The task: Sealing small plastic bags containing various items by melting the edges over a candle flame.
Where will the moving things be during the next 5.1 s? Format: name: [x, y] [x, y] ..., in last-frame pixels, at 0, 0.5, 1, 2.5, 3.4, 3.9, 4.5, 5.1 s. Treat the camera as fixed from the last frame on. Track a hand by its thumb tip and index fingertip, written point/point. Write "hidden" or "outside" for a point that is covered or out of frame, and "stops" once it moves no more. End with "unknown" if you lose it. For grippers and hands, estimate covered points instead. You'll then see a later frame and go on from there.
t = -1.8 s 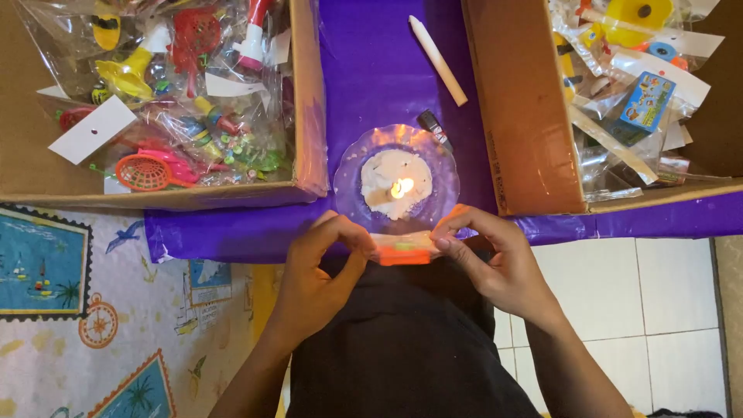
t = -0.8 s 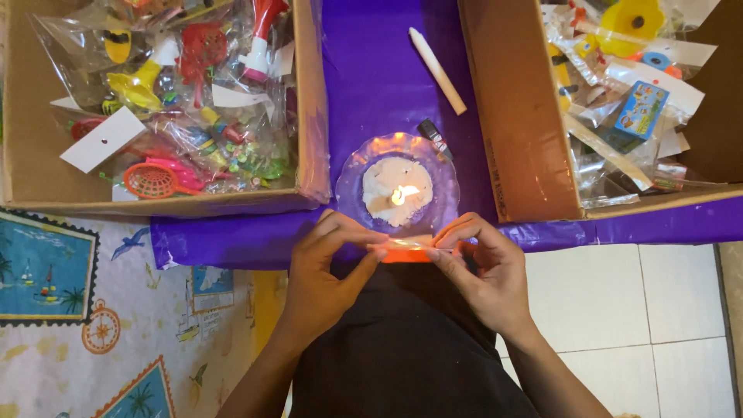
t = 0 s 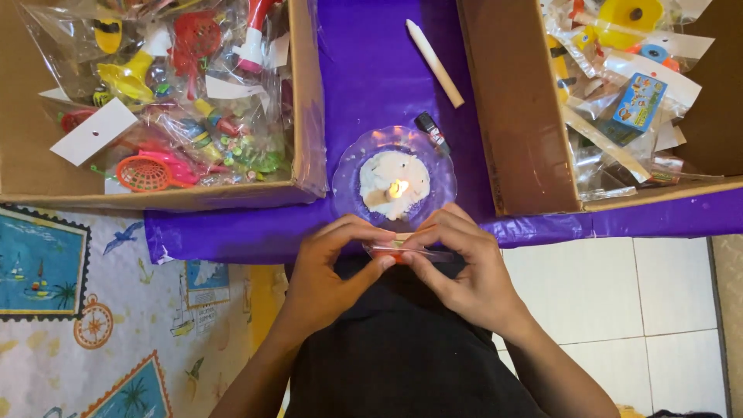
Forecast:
clear plastic bag with orange toy: [394, 250] [396, 249] [406, 248] [403, 259] [403, 255] [394, 257] [399, 261] [397, 288]
left hand: [392, 255]/[395, 236] [399, 256]/[399, 242] [392, 249]/[390, 245] [398, 263]/[383, 274] [394, 250]/[395, 257] [387, 276]/[379, 277] [371, 275]/[388, 281] [382, 287]/[384, 294]
right hand: [400, 254]/[402, 253] [404, 251]/[406, 251] [420, 253]/[421, 249] [413, 268]/[414, 259] [431, 249]/[418, 227] [390, 275]/[397, 273] [400, 275]/[419, 286] [419, 290]/[425, 290]

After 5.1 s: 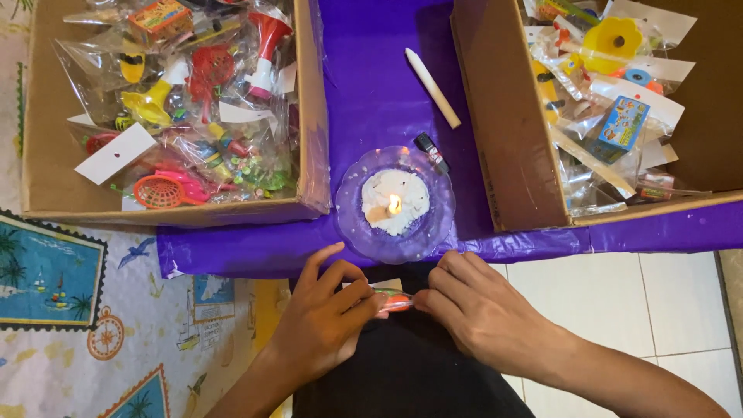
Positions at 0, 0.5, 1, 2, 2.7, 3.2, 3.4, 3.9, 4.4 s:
clear plastic bag with orange toy: [395, 300] [401, 295] [398, 289] [395, 298] [389, 266] [394, 260] [396, 256] [396, 266] [397, 275]
left hand: [380, 298]/[383, 304] [390, 305]/[394, 297] [385, 292]/[389, 282] [383, 298]/[388, 294] [366, 252]/[362, 258] [380, 270]/[377, 254] [378, 262]/[379, 260] [383, 257]/[379, 250] [387, 264]/[381, 242]
right hand: [415, 301]/[422, 301] [431, 292]/[426, 293] [427, 288]/[435, 282] [429, 296]/[431, 301] [430, 254]/[435, 244] [420, 265]/[427, 255] [419, 261]/[424, 261] [421, 266]/[416, 257] [410, 264]/[408, 270]

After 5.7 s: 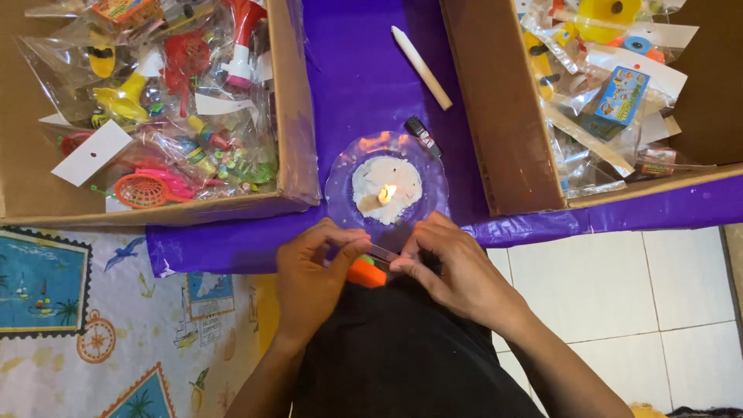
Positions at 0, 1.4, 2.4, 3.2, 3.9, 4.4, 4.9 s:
clear plastic bag with orange toy: [369, 268] [377, 281] [382, 273] [394, 259] [397, 246] [405, 248] [381, 246]
left hand: [372, 238]/[367, 241] [384, 253]/[381, 246] [379, 260]/[376, 268] [372, 227]/[380, 223] [368, 215]/[372, 213] [376, 209]/[378, 214] [350, 208]/[354, 212]
right hand: [391, 266]/[406, 269] [393, 266]/[393, 267] [404, 263]/[410, 275] [419, 222]/[416, 225] [424, 203]/[421, 207] [434, 202]/[432, 207] [409, 199]/[405, 205]

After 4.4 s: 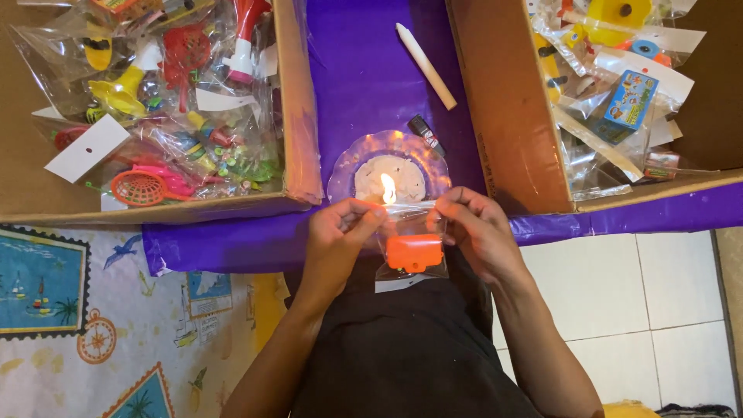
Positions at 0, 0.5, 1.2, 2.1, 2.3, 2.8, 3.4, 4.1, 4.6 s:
clear plastic bag with orange toy: [412, 248] [388, 246] [400, 266] [394, 267] [394, 265] [392, 269] [394, 267] [396, 256] [421, 245]
left hand: [383, 209]/[385, 213] [357, 208]/[361, 212] [380, 227]/[382, 227] [371, 223]/[375, 229] [373, 220]/[378, 227] [372, 221]/[380, 228] [380, 230]/[382, 234] [375, 223]/[377, 230] [398, 220]/[400, 223]
right hand: [441, 202]/[439, 207] [417, 200]/[413, 205] [434, 229]/[427, 209] [419, 234]/[423, 240] [425, 232]/[427, 240] [426, 231]/[432, 239] [405, 240]/[410, 240] [429, 223]/[421, 224] [447, 207]/[439, 216]

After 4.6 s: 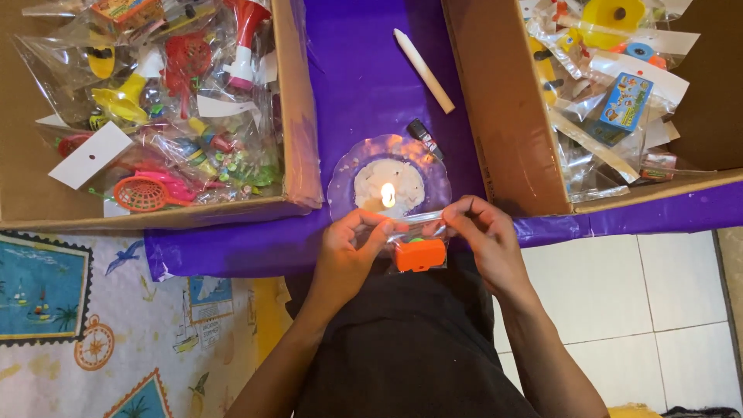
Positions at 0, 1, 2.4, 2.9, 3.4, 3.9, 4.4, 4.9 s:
clear plastic bag with orange toy: [419, 248] [419, 250] [386, 250] [385, 250] [402, 250] [401, 252] [379, 248] [387, 259]
left hand: [396, 224]/[398, 226] [392, 214]/[394, 220] [357, 210]/[360, 220] [359, 209]/[364, 217] [376, 210]/[378, 216] [373, 210]/[374, 218] [351, 206]/[355, 216] [359, 222]/[360, 229]
right hand: [444, 210]/[437, 219] [449, 206]/[445, 215] [418, 207]/[416, 220] [421, 207]/[418, 219] [442, 211]/[440, 222] [440, 212]/[440, 223] [415, 206]/[413, 217] [418, 222]/[421, 220]

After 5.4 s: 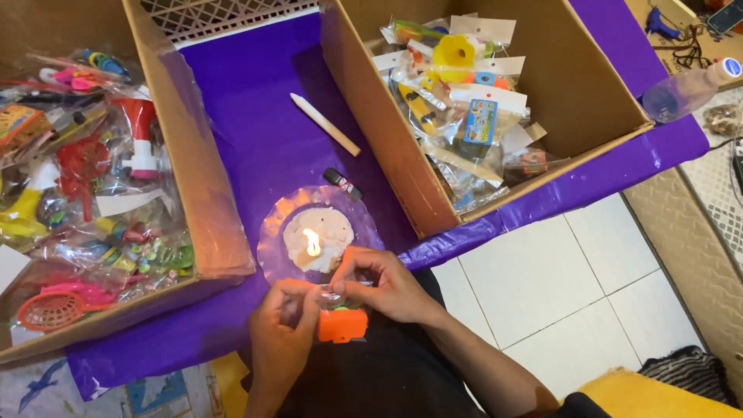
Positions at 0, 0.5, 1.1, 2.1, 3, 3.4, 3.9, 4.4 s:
clear plastic bag with orange toy: [341, 319] [339, 324] [335, 304] [328, 292] [338, 291] [333, 295] [310, 300] [320, 307]
left hand: [316, 291]/[317, 297] [315, 294]/[318, 300] [301, 280]/[307, 287] [287, 263]/[296, 269] [300, 260]/[309, 263] [293, 266]/[303, 270] [270, 270]/[280, 279] [305, 279]/[306, 286]
right hand: [331, 285]/[336, 292] [327, 289]/[332, 292] [348, 264]/[349, 268] [346, 244]/[346, 254] [361, 247]/[362, 255] [352, 248]/[354, 257] [330, 260]/[332, 267] [332, 272]/[337, 278]

